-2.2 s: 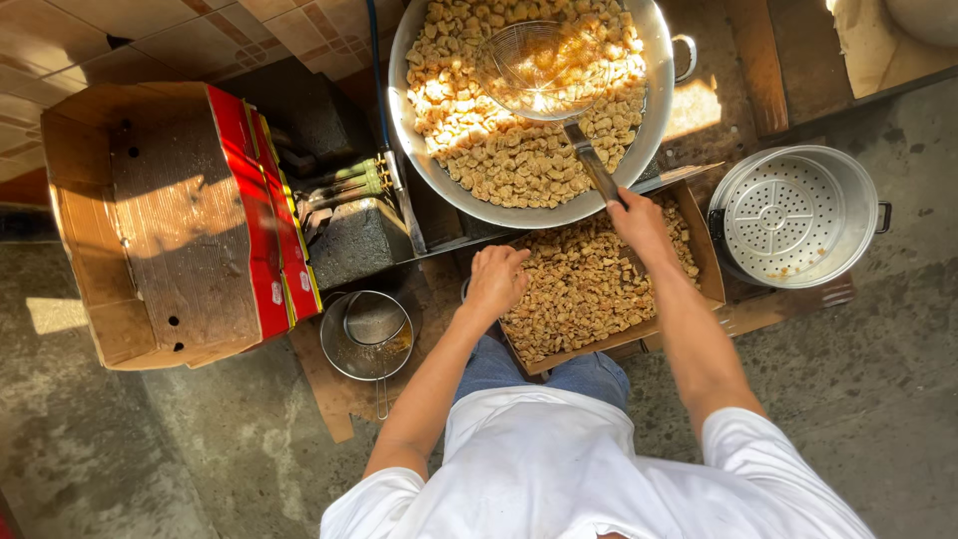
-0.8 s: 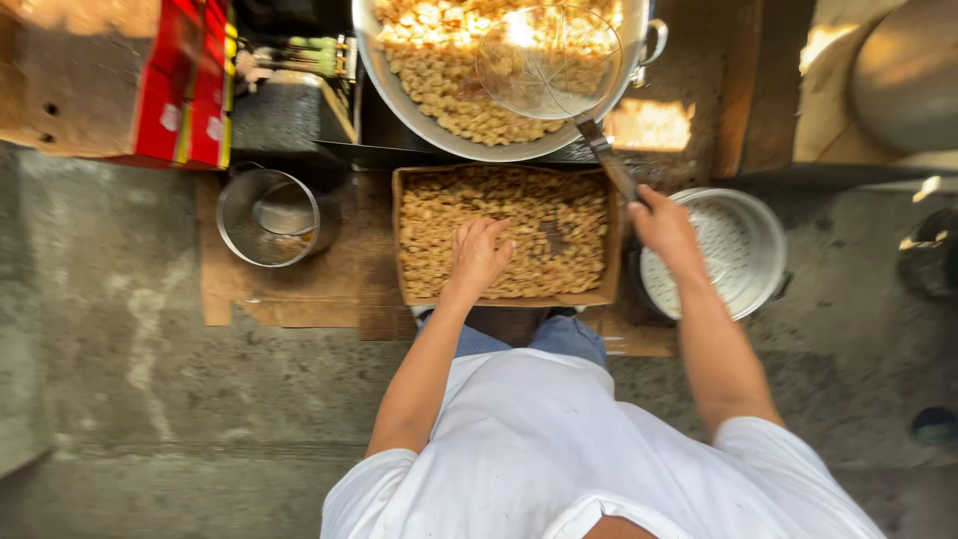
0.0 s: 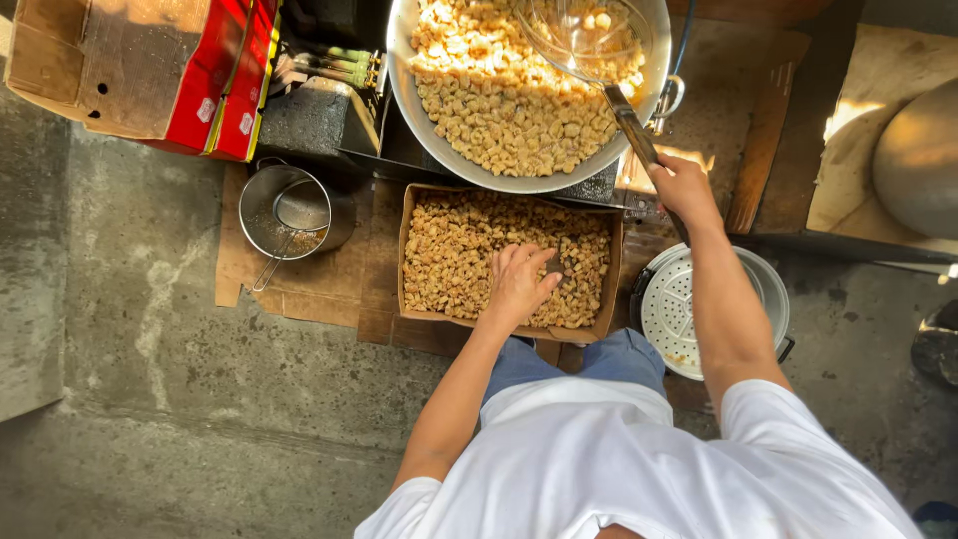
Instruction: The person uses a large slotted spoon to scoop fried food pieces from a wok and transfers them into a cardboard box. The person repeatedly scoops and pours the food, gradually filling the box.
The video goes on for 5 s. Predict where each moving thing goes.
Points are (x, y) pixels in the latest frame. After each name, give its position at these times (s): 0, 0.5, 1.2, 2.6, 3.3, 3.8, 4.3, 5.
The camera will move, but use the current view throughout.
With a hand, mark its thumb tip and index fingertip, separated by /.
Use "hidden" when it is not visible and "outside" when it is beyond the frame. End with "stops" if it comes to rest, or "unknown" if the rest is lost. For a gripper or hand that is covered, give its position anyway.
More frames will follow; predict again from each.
large wire skimmer with dark handle: (608, 81) (564, 52) (541, 102) (589, 57) (574, 48) (577, 76) (548, 63) outside
left hand: (558, 280)/(552, 253) (582, 242)/(566, 218) (593, 223)/(572, 200) (610, 219)/(594, 196) (589, 225)/(571, 208) (579, 240)/(563, 223) (566, 236)/(549, 219) (567, 224)/(546, 208)
right hand: (655, 167)/(661, 157) (630, 119)/(629, 113) (634, 145)/(634, 142) (665, 145)/(669, 128) (622, 130)/(630, 122) (650, 168)/(653, 164) (616, 122)/(623, 118) outside

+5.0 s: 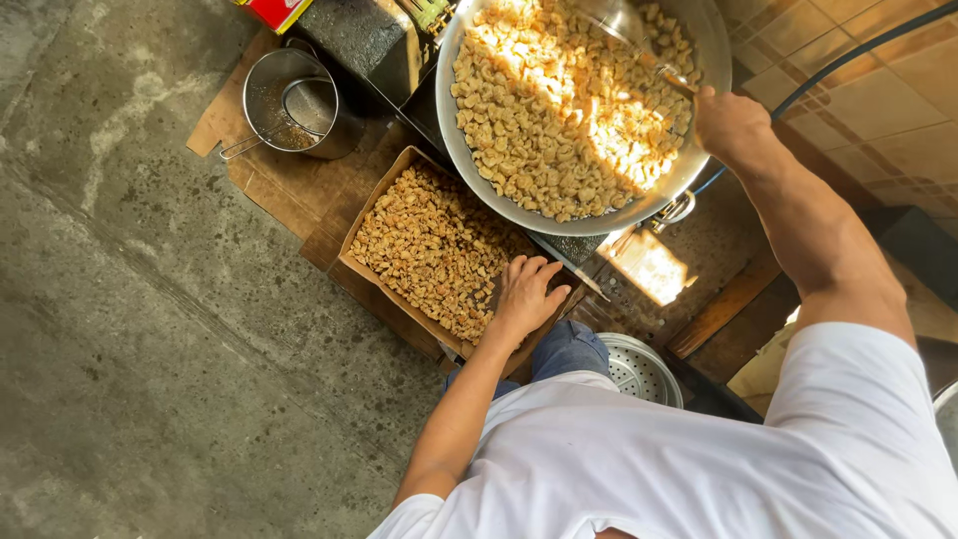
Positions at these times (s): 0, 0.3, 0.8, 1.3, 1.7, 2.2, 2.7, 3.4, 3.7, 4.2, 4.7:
large wire skimmer with dark handle: (650, 57) (647, 109) (643, 150) (685, 118) (663, 186) (596, 148) (546, 152) (606, 199) (547, 191) (536, 137) (547, 185)
left hand: (565, 291)/(555, 265) (579, 285)/(571, 259) (605, 288)/(596, 261) (603, 290)/(597, 264) (590, 295)/(588, 265) (547, 320)/(535, 251) (512, 299)/(493, 247) (512, 334)/(530, 295) (461, 289)/(475, 243) (429, 275)/(436, 213) (446, 293)/(463, 249)
right hand: (708, 115)/(707, 105) (729, 181)/(730, 166) (696, 252)/(697, 241) (683, 225)/(694, 219) (627, 269)/(645, 253) (557, 237)/(573, 227) (518, 229)/(521, 228) (539, 273)/(567, 265) (491, 244)/(499, 244) (462, 206)/(486, 201) (484, 233)/(493, 234)

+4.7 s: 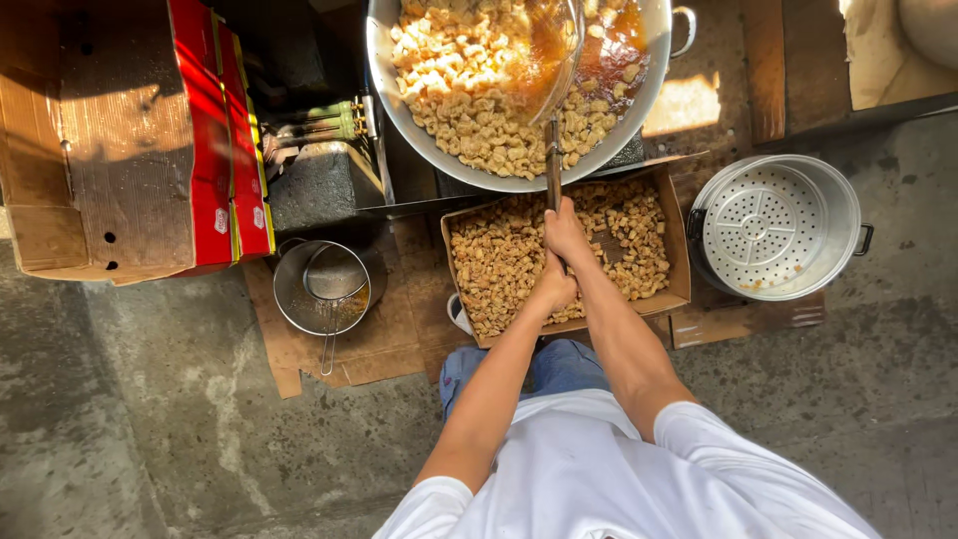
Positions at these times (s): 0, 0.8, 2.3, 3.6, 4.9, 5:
large wire skimmer with dark handle: (554, 117) (541, 158) (594, 157) (510, 123) (567, 114) (565, 116)
left hand: (574, 277)/(548, 234) (480, 292)/(481, 239) (510, 306)/(519, 266) (490, 278)/(471, 232) (569, 262)/(541, 222) (574, 258)/(545, 217)
right hand: (549, 205)/(554, 199) (494, 229)/(507, 222) (530, 242)/(561, 230) (484, 214)/(490, 211) (620, 185)/(621, 167) (629, 183)/(629, 164)

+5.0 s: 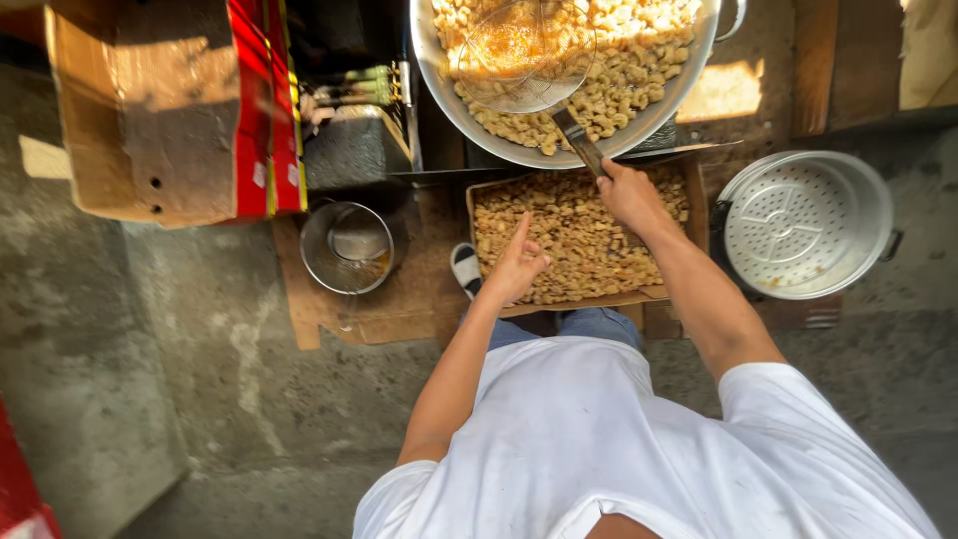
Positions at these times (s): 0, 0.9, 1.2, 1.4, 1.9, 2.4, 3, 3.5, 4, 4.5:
large wire skimmer with dark handle: (555, 105) (642, 109) (637, 96) (660, 22) outside outside outside (591, 34) (601, 30) (614, 44)
left hand: (548, 254)/(525, 208) (608, 256)/(583, 206) (634, 239)/(602, 193) (668, 221)/(632, 176) (719, 162)/(675, 119) (716, 144)/(660, 111) (700, 134)/(638, 112) stops
right hand: (614, 182)/(618, 162) (708, 187)/(709, 163) (707, 167)/(706, 150) (705, 100)/(701, 86) outside outside (680, 8)/(670, 3) (681, 45)/(676, 43) (698, 36)/(685, 31) (699, 56)/(693, 42)

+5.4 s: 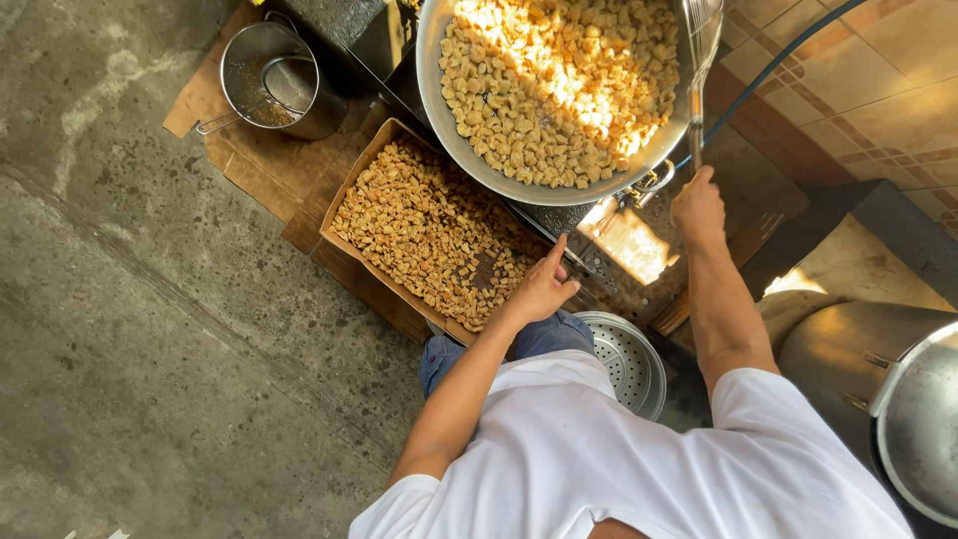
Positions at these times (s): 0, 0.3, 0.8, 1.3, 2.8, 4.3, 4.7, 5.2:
large wire skimmer with dark handle: (696, 87) (631, 134) (619, 124) (616, 119) (623, 112) (575, 123) (550, 148) (610, 173)
left hand: (575, 285)/(559, 232) (567, 285)/(549, 237) (563, 272)/(546, 224) (562, 273)/(544, 227) (571, 283)/(565, 282) (498, 259)/(497, 212) (466, 272)/(479, 220) (503, 299)/(515, 274)
right hand: (683, 185)/(699, 176) (615, 207)/(624, 206) (626, 218)/(632, 218) (637, 196)/(644, 192) (634, 197)/(638, 199) (520, 200)/(530, 201) (498, 205)/(502, 209) (535, 241)/(547, 248)

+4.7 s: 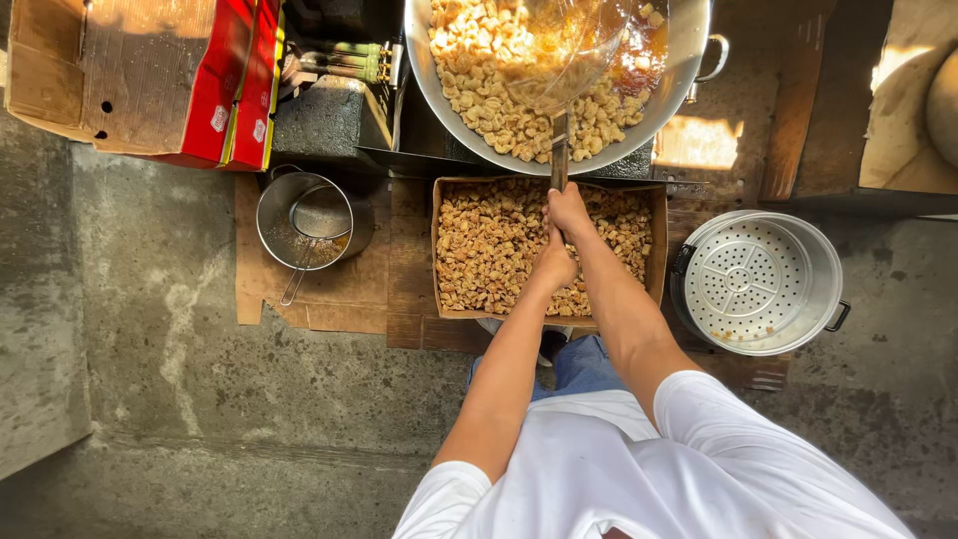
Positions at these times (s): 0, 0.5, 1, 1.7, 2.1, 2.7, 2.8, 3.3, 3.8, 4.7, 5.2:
large wire skimmer with dark handle: (561, 108) (634, 85) (605, 138) (558, 100) (579, 122) (618, 189) (595, 184) (593, 134) (563, 149) (525, 122) (509, 145)
left hand: (569, 263)/(547, 213) (621, 262)/(613, 234) (566, 262)/(569, 226) (508, 252)/(507, 197) (531, 267)/(536, 225) (528, 288)/(543, 260) (499, 274)/(515, 238) (478, 257)/(502, 215) (481, 273)/(490, 227) (501, 287)/(492, 232) (472, 280)/(473, 244)
right hand: (550, 190)/(554, 191) (606, 193)/(620, 192) (567, 205)/(575, 206) (517, 185)/(522, 189) (537, 203)/(545, 208) (552, 236)/(570, 240) (530, 222)/(541, 227) (509, 199)/(521, 209) (507, 212)/(511, 219) (493, 208)/(501, 209) (520, 227)/(532, 213)

